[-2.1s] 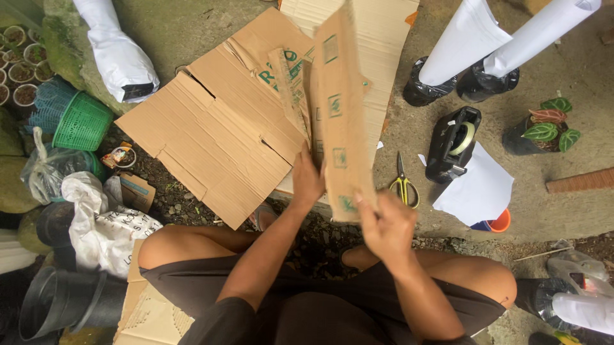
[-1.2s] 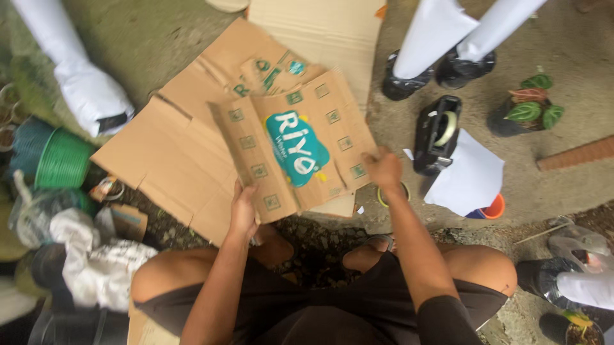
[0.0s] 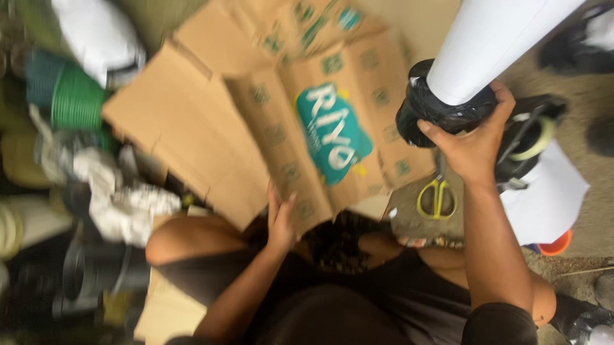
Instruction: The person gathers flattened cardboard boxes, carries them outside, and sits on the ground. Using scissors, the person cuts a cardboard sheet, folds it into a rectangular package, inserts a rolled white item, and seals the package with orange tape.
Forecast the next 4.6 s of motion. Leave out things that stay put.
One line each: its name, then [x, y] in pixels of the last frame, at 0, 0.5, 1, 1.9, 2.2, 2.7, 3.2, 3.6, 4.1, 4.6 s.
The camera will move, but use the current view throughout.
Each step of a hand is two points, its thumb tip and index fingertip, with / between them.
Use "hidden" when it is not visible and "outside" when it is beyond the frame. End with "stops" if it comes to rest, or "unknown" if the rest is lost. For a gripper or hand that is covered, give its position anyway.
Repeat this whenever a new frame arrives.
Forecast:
cardboard sheet with teal Riyo logo: [328, 132] [345, 125] [337, 131] [341, 132] [340, 134] [340, 133] [317, 142] [315, 136] [320, 135] [322, 131]
black plant pot wrapped in a white paper cone: [475, 62] [275, 162] [260, 177] [275, 170] [282, 167] [288, 163] [269, 169] [283, 156] [281, 167] [290, 172]
left hand: [292, 196]/[277, 172] [291, 200]/[276, 172] [297, 197]/[271, 169] [294, 162]/[276, 148] [302, 170]/[289, 150] [319, 169]/[300, 152] [329, 178]/[300, 160] [338, 175]/[292, 162] [349, 180]/[354, 172] [350, 181]/[350, 174]
right hand: [423, 124]/[485, 88] [307, 199]/[344, 154] [306, 205]/[343, 157] [317, 191]/[353, 141] [327, 191]/[354, 146] [335, 189]/[358, 138] [328, 186]/[354, 137] [346, 157]/[350, 133] [346, 163]/[348, 141] [379, 133]/[395, 122]

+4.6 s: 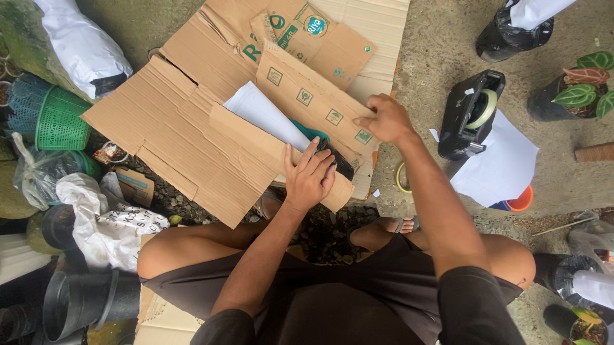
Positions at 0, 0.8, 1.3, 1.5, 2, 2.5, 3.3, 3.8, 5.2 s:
cardboard sheet with teal Riyo logo: [302, 125] [289, 140] [288, 142] [289, 138] [291, 134] [282, 142] [281, 146] [280, 149] [279, 159]
black plant pot wrapped in a white paper cone: [280, 127] [277, 131] [280, 127] [285, 120] [285, 107] [278, 127] [275, 132] [277, 136] [286, 158]
orange and blue packing tape dispenser: [514, 200] [514, 200] [514, 200] [514, 200] [514, 200] [514, 200] [514, 200] [514, 200] [536, 241]
left hand: [333, 165]/[332, 159] [323, 161]/[320, 155] [311, 194]/[321, 162] [311, 192]/[324, 158] [309, 187]/[317, 156] [325, 183]/[322, 148] [325, 186]/[320, 143] [323, 184]/[319, 142] [317, 190]/[316, 152]
right hand: [353, 122]/[365, 111] [337, 167]/[330, 151] [326, 165]/[324, 150] [335, 161]/[331, 151] [336, 172]/[334, 166] [339, 143]/[334, 134] [337, 142]/[331, 132] [335, 151]/[324, 136] [555, 217]/[550, 223]

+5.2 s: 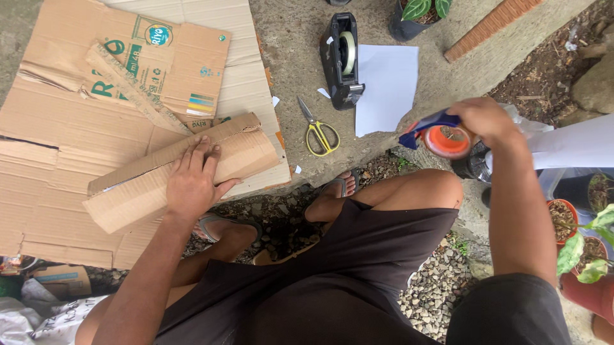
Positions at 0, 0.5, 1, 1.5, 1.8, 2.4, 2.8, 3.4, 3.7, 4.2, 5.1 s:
cardboard sheet with teal Riyo logo: [182, 172] [185, 175] [184, 168] [178, 166] [175, 164] [167, 145] stops
orange and blue packing tape dispenser: [440, 135] [406, 175] [306, 154] [299, 148] [288, 149] [300, 162] [308, 197] [325, 215] [316, 209] [323, 215] [327, 154]
left hand: [238, 183]/[216, 148] [242, 185]/[220, 152] [249, 180]/[229, 145] [249, 180]/[224, 132] [247, 186]/[225, 138] [257, 204]/[255, 184] [280, 194]/[286, 192] [271, 222]/[265, 222] [288, 230]/[277, 226] [281, 225]/[270, 226] [232, 122]/[233, 126]
right hand: [447, 108]/[448, 115] [435, 173]/[399, 164] [342, 143]/[321, 150] [333, 143]/[312, 146] [321, 156]/[302, 158] [333, 188]/[317, 172] [328, 221]/[330, 187] [328, 210]/[344, 196] [326, 223]/[341, 195] [332, 223]/[347, 203] [340, 181]/[365, 139]

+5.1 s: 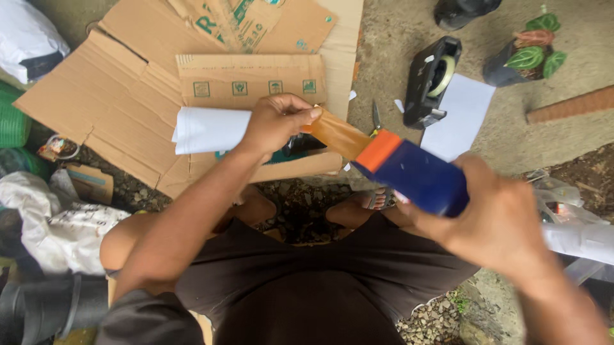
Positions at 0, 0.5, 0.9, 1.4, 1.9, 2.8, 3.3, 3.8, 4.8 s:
cardboard sheet with teal Riyo logo: [251, 105] [251, 105] [253, 112] [254, 109] [256, 107] [259, 117] [260, 146] [259, 139] [254, 142]
black plant pot wrapped in a white paper cone: [242, 131] [242, 131] [242, 131] [242, 131] [251, 125] [243, 106] stops
orange and blue packing tape dispenser: [414, 176] [424, 69] [457, 76] [438, 95] [427, 56] [340, 14] [340, 32] stops
left hand: [319, 110]/[316, 113] [290, 86]/[274, 73] [314, 193]/[308, 152] [303, 144]/[297, 136] [310, 131]/[300, 121] [289, 80]/[282, 53] [287, 94]/[290, 88] [286, 111]/[299, 105] [288, 120]/[297, 115]
right hand: [411, 206]/[452, 176] [395, 91]/[484, 72] [445, 90]/[489, 66] [427, 112]/[487, 96] [420, 64]/[453, 71] [324, 33]/[337, 10] [312, 196]/[320, 154] [306, 154]/[319, 140] [280, 159]/[297, 124]

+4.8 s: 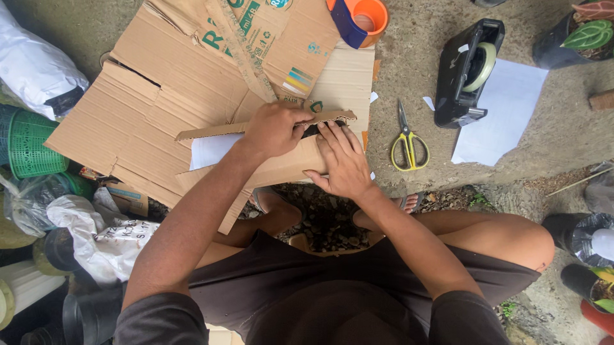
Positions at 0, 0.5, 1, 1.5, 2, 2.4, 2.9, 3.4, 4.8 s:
orange and blue packing tape dispenser: [358, 19] [358, 19] [358, 19] [358, 19] [358, 19] [358, 19] [358, 19] outside [343, 96]
left hand: [305, 124]/[314, 118] [302, 124]/[310, 123] [311, 154]/[311, 122] [313, 153]/[306, 125] [317, 179]/[313, 141] [317, 180]/[312, 143] [317, 178]/[313, 145] [323, 177]/[321, 148] [319, 183]/[319, 141]
right hand: [298, 169]/[313, 130] [302, 167]/[310, 127] [302, 162]/[313, 128] [315, 127]/[309, 110] [320, 133]/[309, 123] [325, 134]/[307, 127] [339, 112]/[333, 94] [358, 15]/[375, 3] [370, 100]/[362, 97]

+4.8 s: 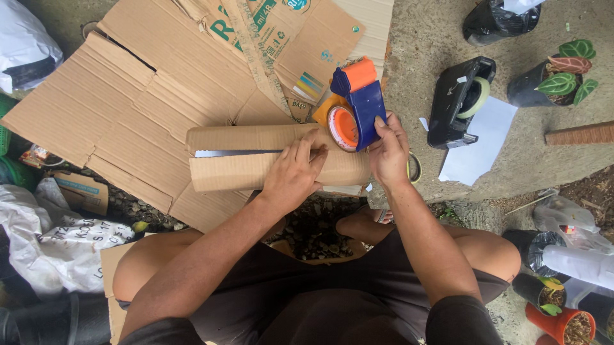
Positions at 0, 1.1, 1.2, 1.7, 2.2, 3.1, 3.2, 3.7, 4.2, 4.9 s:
orange and blue packing tape dispenser: [356, 107] [351, 105] [356, 101] [346, 113] [347, 120] [342, 125] [341, 124] [398, 149] [364, 219] [347, 232]
left hand: [317, 189]/[323, 148] [317, 189]/[321, 147] [318, 189]/[321, 147] [316, 188]/[321, 150] [317, 189]/[321, 151] [315, 190]/[317, 152] [315, 190]/[317, 152] [314, 189]/[316, 149] [313, 190]/[310, 156] [311, 193]/[315, 143]
right hand: [379, 115]/[372, 111] [374, 109]/[369, 110] [380, 105]/[375, 105] [369, 115]/[364, 118] [370, 125]/[366, 128] [368, 122]/[370, 131] [367, 121]/[371, 131] [416, 129]/[420, 151] [388, 218]/[374, 219] [370, 235]/[358, 240]

